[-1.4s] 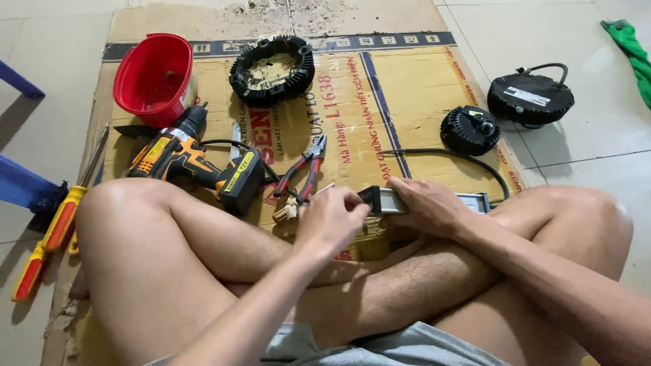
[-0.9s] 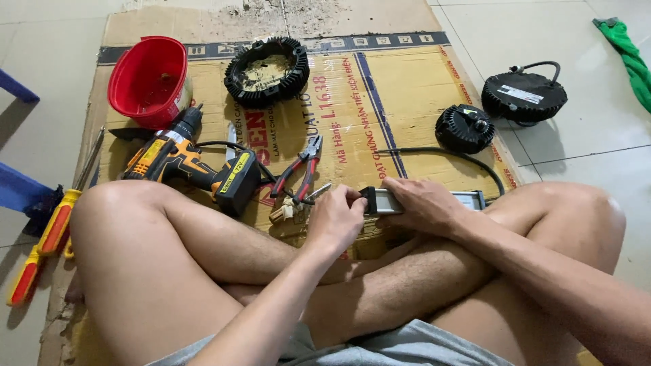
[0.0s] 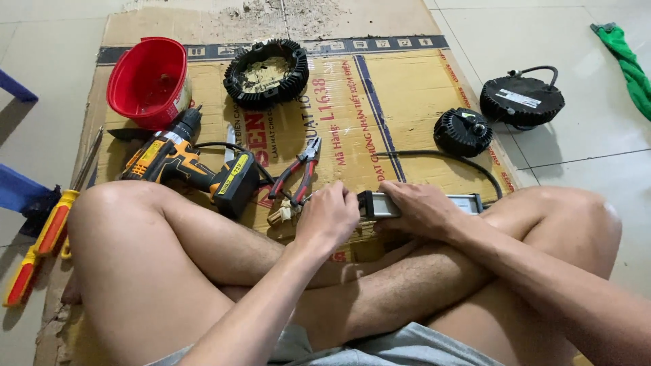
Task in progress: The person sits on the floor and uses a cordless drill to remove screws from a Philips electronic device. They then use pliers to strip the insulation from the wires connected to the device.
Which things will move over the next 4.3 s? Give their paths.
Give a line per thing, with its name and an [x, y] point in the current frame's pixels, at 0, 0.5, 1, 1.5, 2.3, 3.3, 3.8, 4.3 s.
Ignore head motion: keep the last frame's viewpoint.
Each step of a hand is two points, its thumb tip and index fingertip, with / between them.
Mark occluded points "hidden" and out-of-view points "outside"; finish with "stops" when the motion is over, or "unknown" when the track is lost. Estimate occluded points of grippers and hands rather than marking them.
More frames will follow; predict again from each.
silver rectangular LED driver with black cables: [420, 204] [419, 204] [417, 201] [434, 190] [442, 193] [430, 184] [436, 189] [431, 198]
small screwdriver with beige wrapped handle: [288, 211] [288, 211] [288, 211] [288, 211] [288, 211] [288, 211] [288, 211] [319, 196]
left hand: [353, 199]/[350, 206] [350, 201]/[344, 214] [343, 208]/[340, 196] [369, 262]/[379, 262] [347, 252]/[344, 252] [366, 256]/[364, 256] [186, 88]/[186, 93] [300, 208]/[292, 192]
right hand: [389, 223]/[383, 193] [386, 225]/[383, 193] [389, 222]/[386, 191] [401, 207]/[397, 177] [392, 209]/[399, 187] [380, 194]/[392, 164] [377, 186]/[389, 183] [391, 211]/[386, 189]

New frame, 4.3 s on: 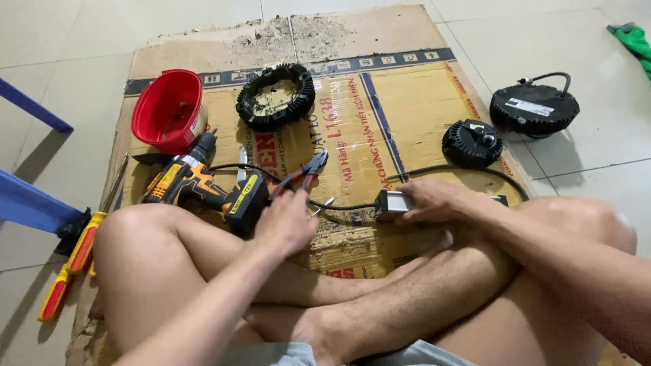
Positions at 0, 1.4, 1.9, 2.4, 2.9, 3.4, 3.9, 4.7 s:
silver rectangular LED driver with black cables: [441, 207] [424, 201] [424, 201] [426, 200] [424, 196] [417, 199] [408, 195] [430, 195]
small screwdriver with beige wrapped handle: [313, 213] [386, 201] [395, 199] [383, 190] [375, 175] [390, 174] [358, 158] [296, 219]
left hand: [311, 221]/[303, 206] [376, 216]/[376, 203] [377, 215]/[375, 195] [375, 203]/[373, 185] [377, 188]/[377, 181] [385, 184]/[381, 187] [352, 174]/[356, 178] [328, 223]/[323, 221]
right hand: [402, 222]/[396, 200] [395, 199]/[407, 183] [394, 200]/[406, 185] [394, 199]/[408, 182] [382, 187]/[399, 168] [380, 188]/[395, 172] [378, 192]/[404, 172] [407, 217]/[403, 177]

